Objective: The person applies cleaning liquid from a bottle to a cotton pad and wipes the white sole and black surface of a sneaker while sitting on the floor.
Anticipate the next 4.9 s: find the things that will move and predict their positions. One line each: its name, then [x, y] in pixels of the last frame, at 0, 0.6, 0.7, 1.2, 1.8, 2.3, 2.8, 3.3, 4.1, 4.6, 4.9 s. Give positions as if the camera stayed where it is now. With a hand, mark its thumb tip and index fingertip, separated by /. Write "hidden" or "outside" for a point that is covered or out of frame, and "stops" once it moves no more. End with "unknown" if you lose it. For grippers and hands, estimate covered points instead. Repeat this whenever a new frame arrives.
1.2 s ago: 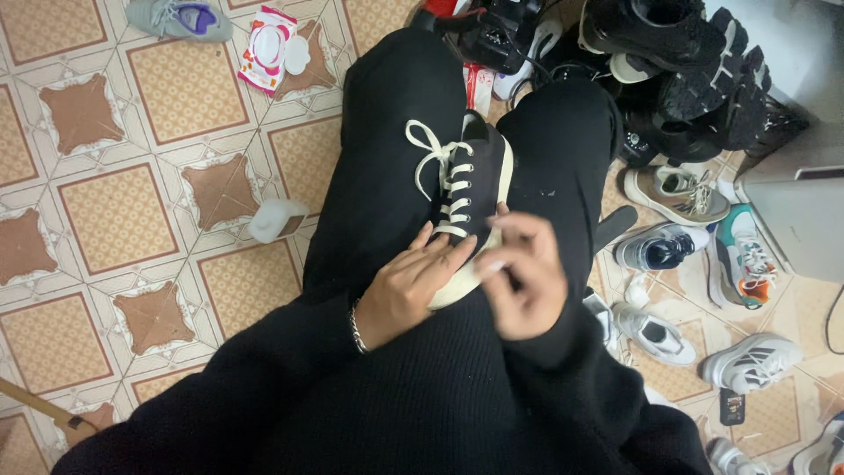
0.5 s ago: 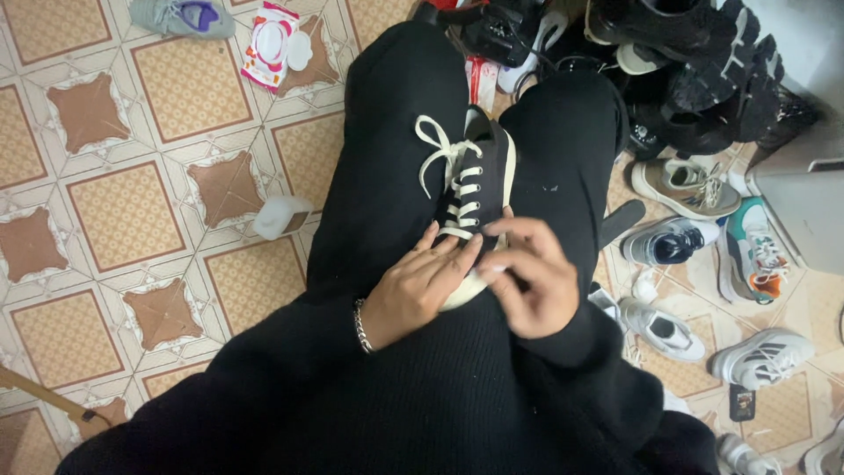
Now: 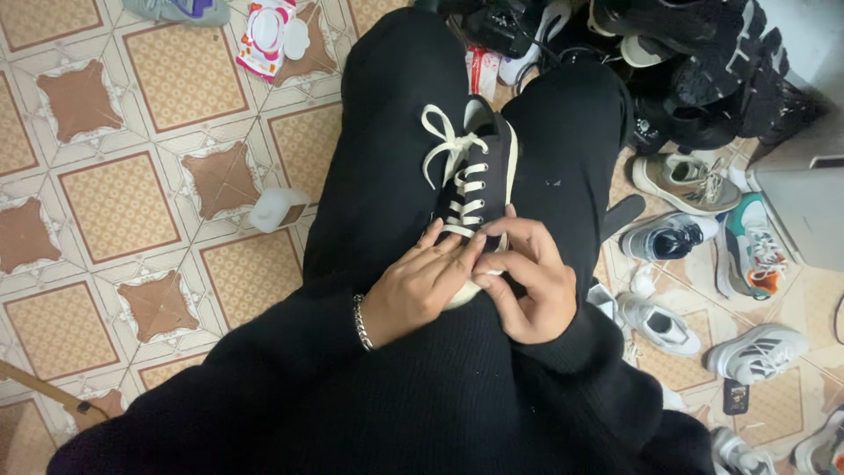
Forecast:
black canvas sneaker with white sole and laces: [479, 198] [481, 195] [482, 197] [482, 196] [484, 196] [488, 192] [489, 193] [490, 196] [488, 188] stops
small crumpled white cotton pad: [491, 270] [497, 269] [513, 248] [513, 258] [519, 247] [508, 264] [502, 267] [534, 232] [491, 271] [535, 235] [533, 237]
left hand: [466, 269]/[483, 245] [471, 261]/[496, 231] [466, 257]/[489, 230] [467, 255]/[491, 230] [470, 257]/[491, 227] [472, 243]/[490, 204] [484, 249]/[486, 191] [476, 257]/[477, 188] [475, 257]/[471, 167] [484, 249]/[468, 161] [490, 250]/[468, 155]
right hand: [477, 271]/[478, 274] [482, 270]/[485, 267] [507, 244]/[507, 244] [500, 257]/[501, 255] [512, 244]/[515, 246] [490, 261]/[492, 262] [487, 267]/[488, 266] [518, 229]/[520, 232] [477, 269]/[482, 269] [515, 232]/[517, 235] [512, 236]/[514, 235]

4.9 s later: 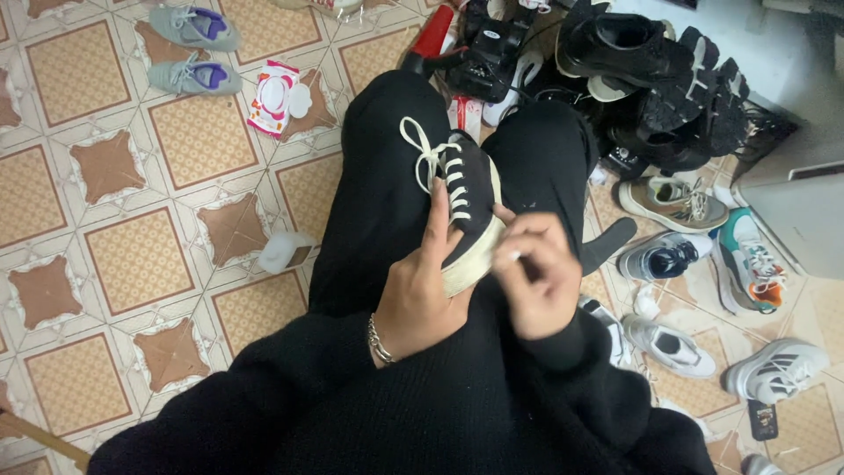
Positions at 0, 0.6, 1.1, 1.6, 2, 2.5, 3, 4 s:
black canvas sneaker with white sole and laces: [467, 211] [465, 211] [465, 212] [451, 211] [430, 202] [441, 203] [446, 214] [450, 216]
small crumpled white cotton pad: [510, 255] [509, 254] [510, 245] [563, 214] [594, 198] [592, 200] [474, 234] [482, 226]
left hand: [473, 270]/[441, 185] [476, 266]/[438, 192] [478, 266]/[440, 201] [444, 279]/[415, 214] [413, 264]/[387, 210] [415, 265]/[397, 219] [425, 278]/[423, 247] [422, 284]/[430, 259]
right hand: [491, 254]/[493, 254] [489, 248]/[493, 257] [496, 247]/[500, 249] [574, 214]/[563, 219] [604, 198]/[589, 202] [605, 201]/[594, 198] [466, 229]/[469, 229] [470, 226]/[475, 225]

